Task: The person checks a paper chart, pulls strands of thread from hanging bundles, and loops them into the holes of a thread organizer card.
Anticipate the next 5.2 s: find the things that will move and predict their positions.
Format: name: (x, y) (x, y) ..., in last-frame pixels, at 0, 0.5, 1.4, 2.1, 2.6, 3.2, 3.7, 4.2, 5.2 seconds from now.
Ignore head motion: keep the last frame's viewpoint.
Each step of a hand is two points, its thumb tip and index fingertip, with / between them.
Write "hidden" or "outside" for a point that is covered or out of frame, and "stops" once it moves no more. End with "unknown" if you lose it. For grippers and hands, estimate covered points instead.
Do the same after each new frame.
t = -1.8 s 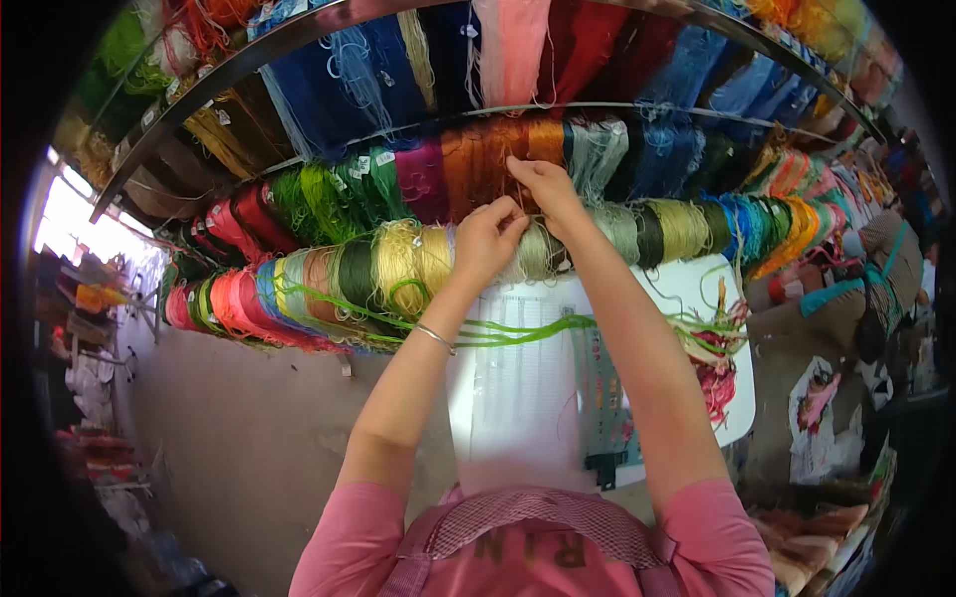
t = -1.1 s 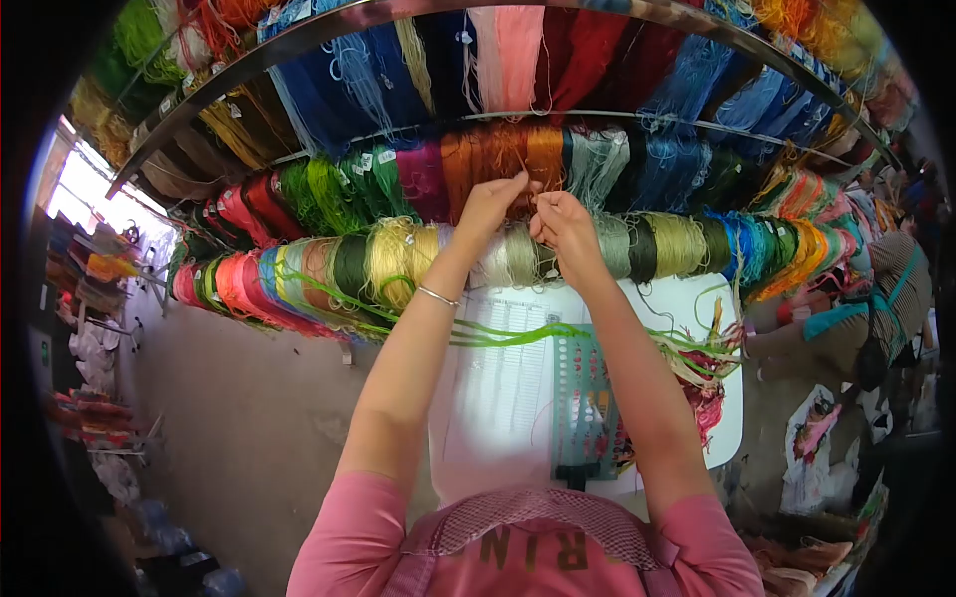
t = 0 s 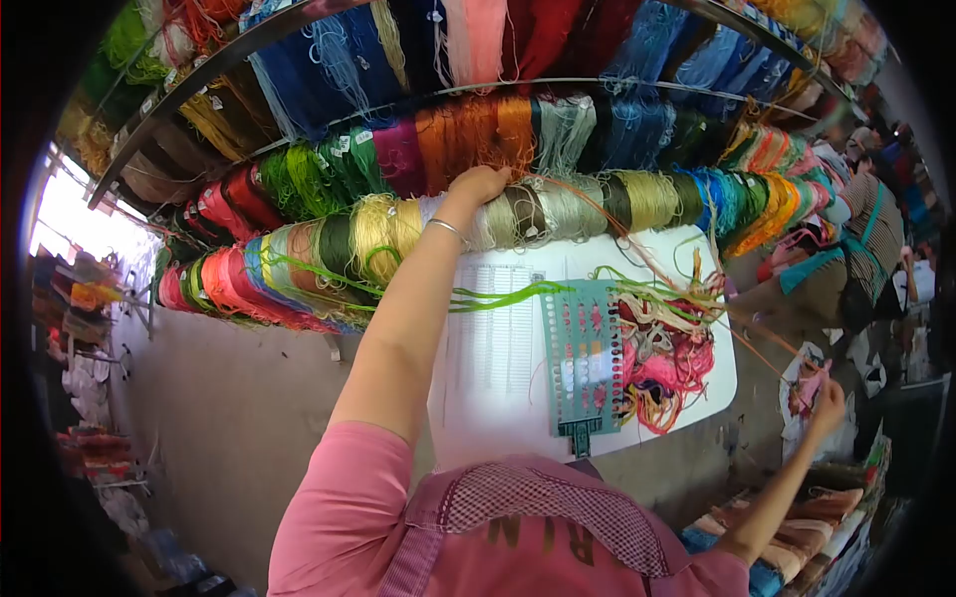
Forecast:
teal thread organizer card: (583, 361) (583, 361) (578, 381) (578, 382) (576, 380) (573, 384) (578, 381) (585, 368) (585, 368)
orange thread strand: (754, 331) (734, 391) (562, 317) (562, 313) (526, 299) (526, 313) (412, 309) (476, 316) (476, 316)
thin orange thread strand: (586, 200) (591, 203) (591, 203) (591, 203) (591, 203) (591, 203) (591, 203) (591, 203) (636, 260)
left hand: (508, 170)/(489, 183) (501, 210)/(499, 198) (544, 305)/(546, 311) (548, 308)/(550, 308) (509, 302)/(512, 301) (536, 325)/(525, 322) (257, 297)/(262, 310) (487, 184)/(492, 183) (520, 228)/(519, 237)
right hand: (827, 379)/(826, 381) (751, 369)/(750, 366) (553, 321)/(562, 304) (553, 323)/(564, 304) (549, 326)/(559, 308) (548, 334)/(568, 297) (546, 331)/(560, 303) (635, 227)/(640, 216) (765, 318)/(767, 323)

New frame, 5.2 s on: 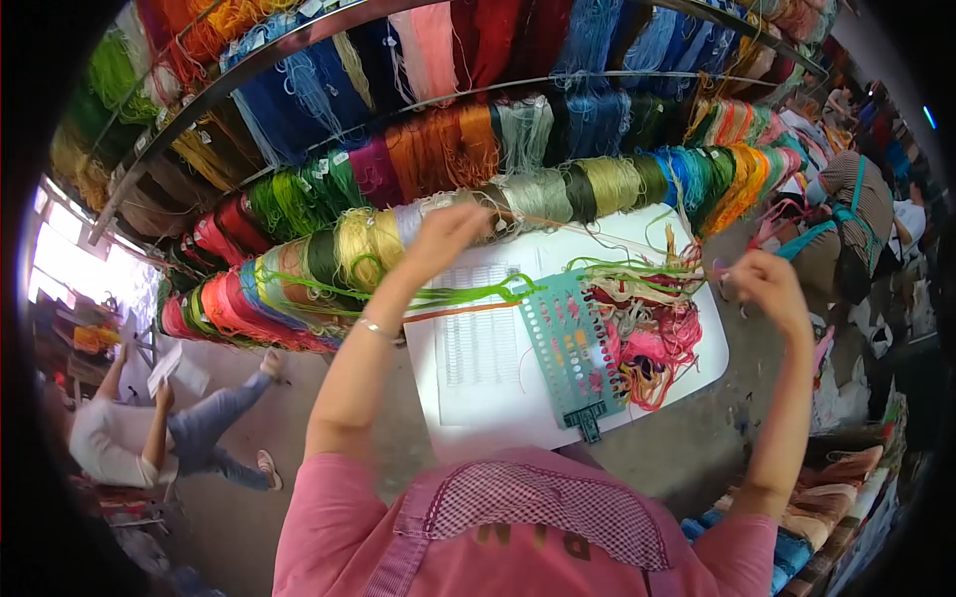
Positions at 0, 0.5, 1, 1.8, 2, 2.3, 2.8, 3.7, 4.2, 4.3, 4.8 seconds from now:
thin orange thread strand: (597, 236) (478, 290) (336, 328) (448, 163) (445, 164) (435, 168) hidden hidden hidden hidden hidden
orange thread strand: hidden hidden hidden hidden hidden hidden (467, 188) (482, 187) (518, 236) (574, 204) (739, 349)
left hand: (483, 219)/(484, 229) (287, 283)/(305, 308) (224, 320)/(236, 345) (445, 161)/(433, 160) (443, 163)/(433, 167) (433, 172)/(425, 179) (440, 192)/(438, 198) (437, 153)/(428, 163) (521, 268)/(519, 266) (515, 277)/(517, 263) (579, 313)/(590, 250)
right hand: (735, 272)/(739, 278) (687, 261)/(688, 258) (407, 303)/(409, 299) (833, 351)/(827, 349) (805, 317)/(801, 316) (727, 252)/(721, 252) (507, 194)/(496, 196) (521, 186)/(512, 195) (532, 217)/(521, 222) (602, 224)/(593, 229) (771, 357)/(770, 360)

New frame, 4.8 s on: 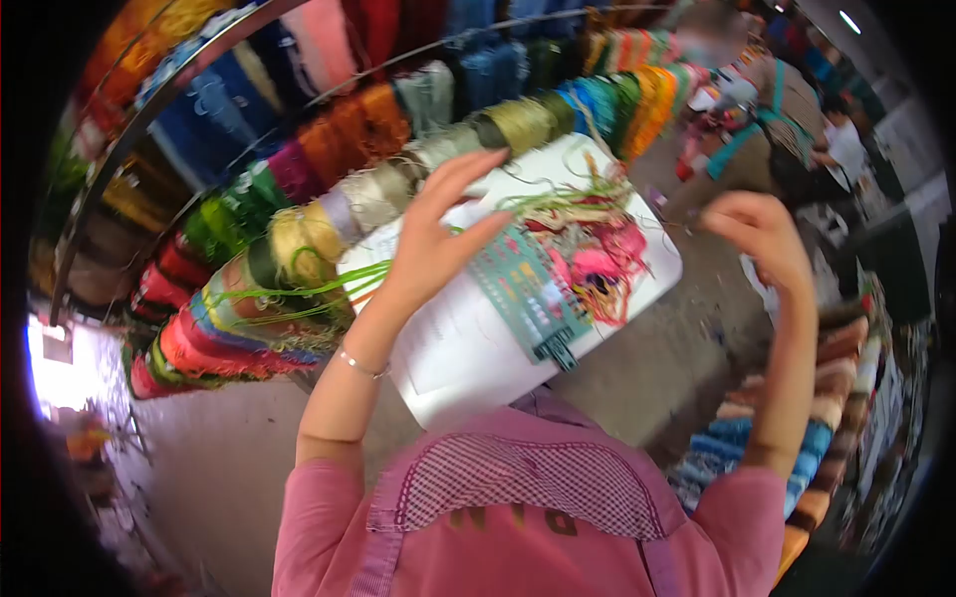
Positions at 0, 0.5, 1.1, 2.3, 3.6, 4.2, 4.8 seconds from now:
orange thread strand: (680, 224) (625, 204) (576, 149) (579, 242) (363, 266) (371, 267) (371, 267)
left hand: (506, 219)/(500, 158) (631, 236)/(617, 241) (396, 198)/(399, 215) (467, 240)/(471, 240) (272, 202)/(264, 202) (355, 152)/(354, 155) (340, 138)/(346, 157)
right hand: (713, 222)/(714, 227) (642, 254)/(633, 238) (769, 126)/(767, 133) (484, 250)/(486, 235) (488, 264)/(489, 239) (484, 259)/(482, 235) (357, 125)/(355, 131)

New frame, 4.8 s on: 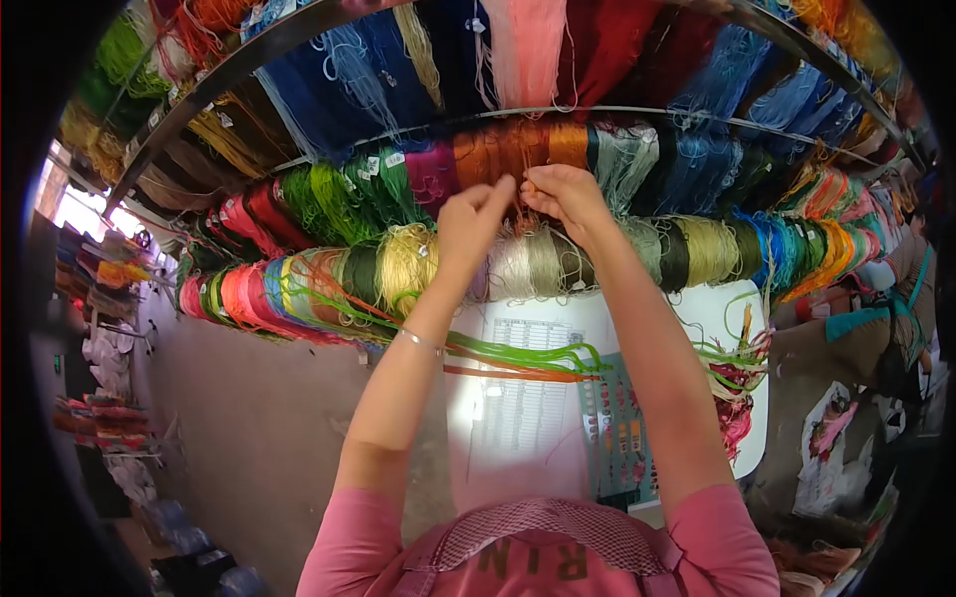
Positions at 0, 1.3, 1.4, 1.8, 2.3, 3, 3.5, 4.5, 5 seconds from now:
teal thread organizer card: (618, 430) (618, 430) (618, 430) (618, 430) (618, 430) (621, 439) (620, 438) (621, 441) (655, 422)
orange thread strand: (520, 182) (553, 218) (590, 245) (606, 312) (621, 392) (632, 377) (629, 378) (502, 347) (573, 320)
left hand: (508, 186)/(506, 206) (528, 212)/(528, 214) (519, 208)/(517, 210) (513, 206)/(525, 195) (608, 395)/(610, 383) (623, 387)/(626, 384) (607, 384)/(619, 383) (402, 298)/(397, 322) (477, 232)/(477, 215)
right hand: (533, 171)/(528, 175) (581, 199)/(576, 202) (642, 258)/(640, 262) (852, 497)/(847, 498) (659, 404)/(657, 394) (622, 401)/(632, 387) (623, 395)/(636, 378) (611, 406)/(623, 375) (654, 387)/(660, 361)

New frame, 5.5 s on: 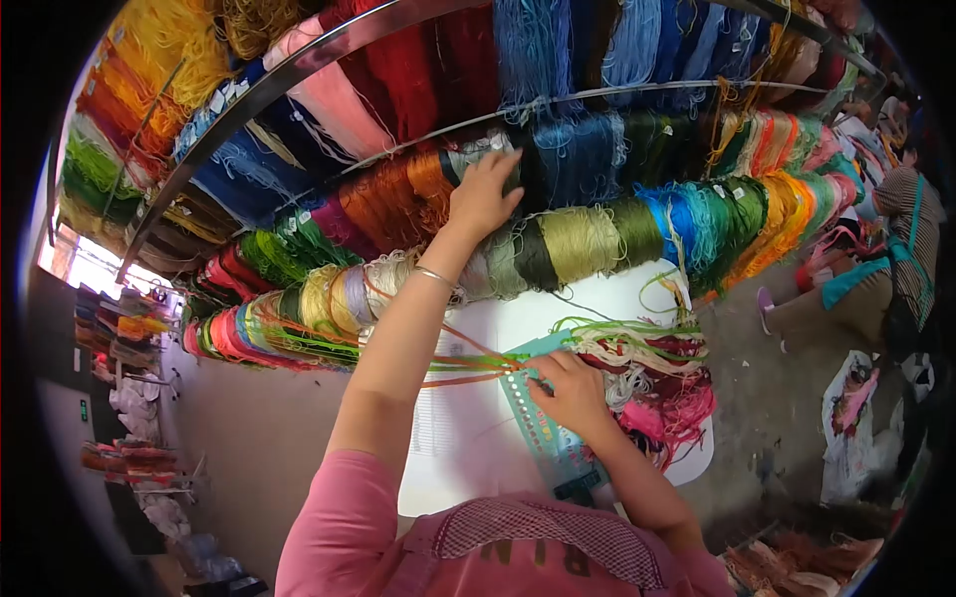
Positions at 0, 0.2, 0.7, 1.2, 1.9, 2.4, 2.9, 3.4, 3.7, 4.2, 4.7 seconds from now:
teal thread organizer card: (553, 421) (552, 415) (550, 411) (569, 401) (585, 408) (589, 413) (590, 398) (590, 398) (590, 398) (590, 398) (588, 406)
blue thread strand: hidden hidden hidden hidden hidden (587, 160) (612, 210) (647, 240) (622, 295) (577, 379) (642, 362)
left hand: (512, 190)/(518, 162) (505, 207)/(501, 187) (601, 162)/(606, 148) (565, 120)/(562, 116) (551, 184)/(549, 176) (591, 160)/(578, 165) (613, 219)/(603, 224) (585, 263)/(588, 251) (406, 338)/(405, 323) (514, 398)/(524, 391) (521, 385)/(526, 372)
right hand: (536, 381)/(533, 367) (537, 381)/(537, 367) (533, 377)/(534, 364) (547, 366)/(551, 352) (564, 373)/(563, 360) (566, 360)/(568, 352) (649, 242)/(636, 238) (677, 235)/(673, 242) (812, 402)/(814, 406) (617, 377)/(614, 370) (538, 378)/(541, 366)

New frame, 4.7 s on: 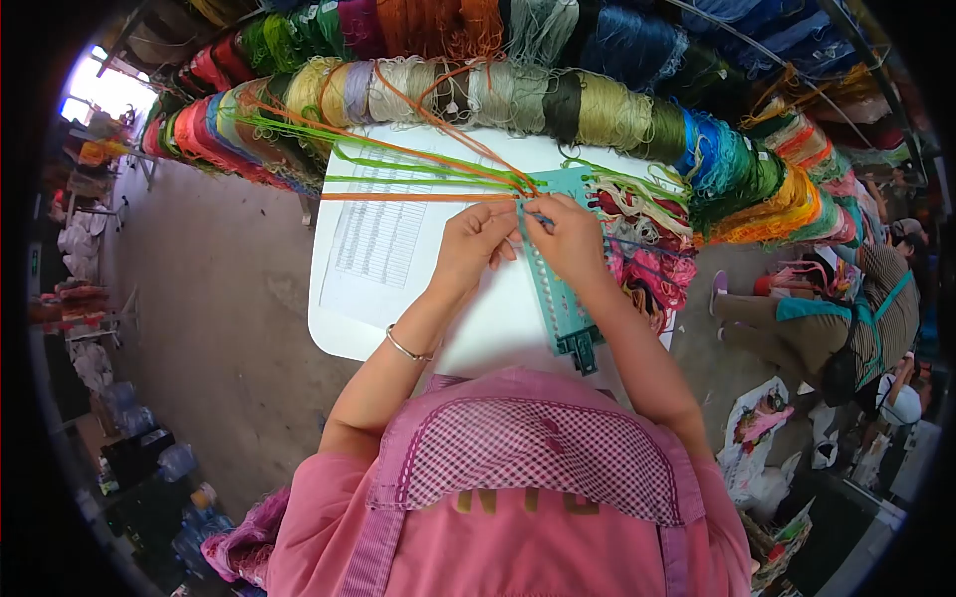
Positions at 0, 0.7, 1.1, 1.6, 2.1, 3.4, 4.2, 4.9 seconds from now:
blue thread strand: (635, 245) (509, 212) (497, 216) (422, 214) stops
blue thread strand: hidden hidden hidden hidden (668, 59) (664, 54) (607, 125) (541, 210)
left hand: (512, 218)/(517, 210) (469, 204)/(482, 194) (468, 214)/(462, 215) (249, 240)/(250, 238) (338, 215)/(348, 218) (365, 236)/(376, 238) (377, 204)/(389, 203) (519, 212)/(531, 211)
right hand: (528, 219)/(535, 209) (523, 230)/(536, 203) (519, 237)/(533, 198) (637, 88)/(638, 85) (658, 53)/(664, 56) (670, 55)/(670, 55) (743, 402)/(747, 402) (552, 215)/(555, 209)

